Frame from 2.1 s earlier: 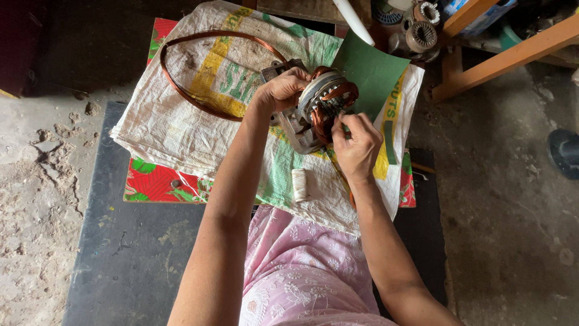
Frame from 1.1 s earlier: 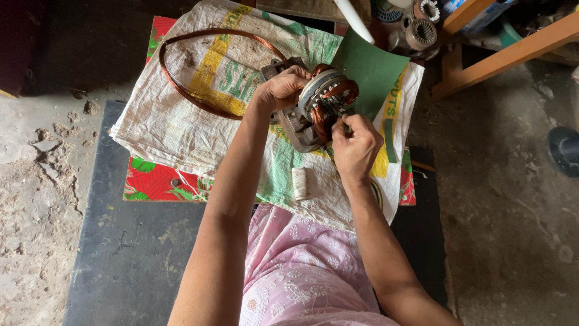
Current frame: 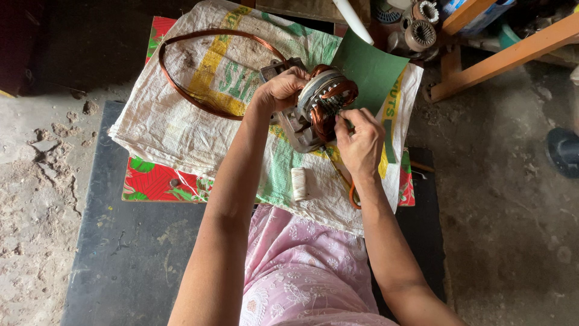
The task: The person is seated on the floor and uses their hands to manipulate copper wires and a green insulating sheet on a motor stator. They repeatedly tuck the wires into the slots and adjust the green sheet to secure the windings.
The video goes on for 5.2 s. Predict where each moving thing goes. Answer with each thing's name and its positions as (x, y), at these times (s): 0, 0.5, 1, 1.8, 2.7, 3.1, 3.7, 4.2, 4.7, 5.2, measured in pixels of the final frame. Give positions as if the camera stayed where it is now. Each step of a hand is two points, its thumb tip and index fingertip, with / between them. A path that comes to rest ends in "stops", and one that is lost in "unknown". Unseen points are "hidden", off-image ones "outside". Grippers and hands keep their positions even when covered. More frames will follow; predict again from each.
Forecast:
small green insulating paper strip: (346, 123) (344, 121) (343, 118) (342, 115) (345, 122) (347, 119) (341, 109) (345, 113) (340, 106) (335, 108)

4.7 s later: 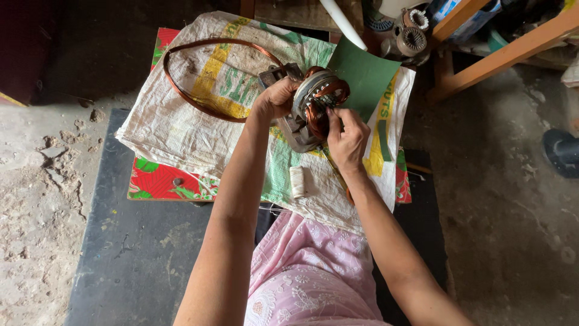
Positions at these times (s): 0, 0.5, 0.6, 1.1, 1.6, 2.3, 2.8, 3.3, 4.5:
small green insulating paper strip: (333, 109) (329, 111) (329, 110) (330, 109) hidden hidden (331, 117) (338, 122) (337, 119)

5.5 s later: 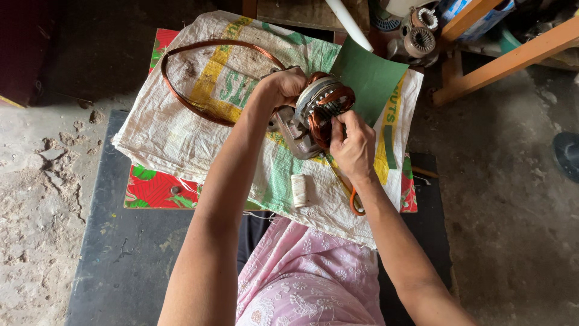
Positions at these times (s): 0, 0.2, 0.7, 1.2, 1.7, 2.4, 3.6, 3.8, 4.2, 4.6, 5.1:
motor stator with copper windings: (325, 107) (325, 107) (322, 106) (321, 106) (325, 107) (337, 108) (322, 109) (333, 107) (338, 115) (337, 112) (343, 108)
left hand: (320, 94)/(323, 93) (321, 92)/(321, 92) (320, 98)/(330, 93) (323, 89)/(331, 85) (312, 45)/(311, 29) (368, 99)/(348, 83) (326, 80)/(334, 83) (328, 69)/(337, 77) (331, 90)/(341, 82) (328, 94)/(345, 74) (346, 100)/(351, 77)
right hand: (335, 119)/(341, 124) (334, 120)/(340, 125) (335, 119)/(339, 123) (334, 118)/(339, 125) (337, 120)/(340, 118) (349, 134)/(351, 130) (341, 135)/(342, 134) (341, 134)/(341, 133) (340, 133)/(341, 131) (341, 132)/(342, 131) (347, 131)/(349, 124)

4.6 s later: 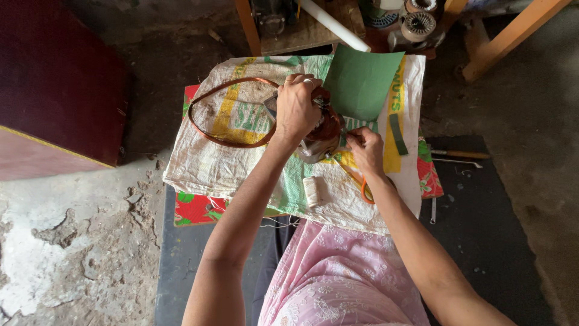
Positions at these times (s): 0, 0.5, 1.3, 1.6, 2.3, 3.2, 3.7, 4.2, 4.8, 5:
motor stator with copper windings: (321, 118) (318, 112) (306, 111) (307, 111) (307, 107) (314, 106) (318, 103) stops
small green insulating paper strip: (344, 139) (349, 131) (347, 102) (339, 100) (326, 105) (333, 111) (329, 109) (337, 109) (331, 106) (321, 101)
left hand: (306, 105)/(317, 83) (317, 105)/(317, 83) (286, 78)/(300, 67) (273, 69)/(295, 62) (275, 90)/(300, 73) (296, 97)/(315, 82) (311, 92)/(322, 80) (315, 94)/(326, 80) (318, 90)/(325, 81) (317, 90)/(324, 80)
right hand: (348, 136)/(349, 135) (352, 134)/(353, 127) (340, 99)/(351, 95) (333, 102)/(340, 90) (328, 110)/(330, 103) (325, 108)/(329, 104) (325, 107)/(328, 103) (330, 104)/(332, 105) (325, 103)/(328, 101) (326, 102)/(328, 101)

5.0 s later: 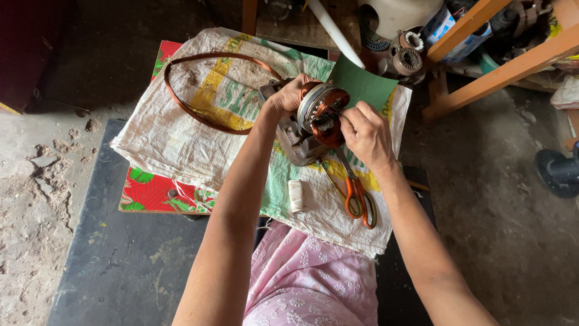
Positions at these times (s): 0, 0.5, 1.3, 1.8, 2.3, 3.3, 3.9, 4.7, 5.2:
left hand: (324, 101)/(330, 94) (328, 92)/(330, 95) (329, 89)/(329, 96) (329, 90)/(329, 96) (324, 98)/(327, 92) (315, 96)/(320, 98) (308, 90)/(314, 99) (311, 94)/(311, 95) (312, 100)/(312, 97)

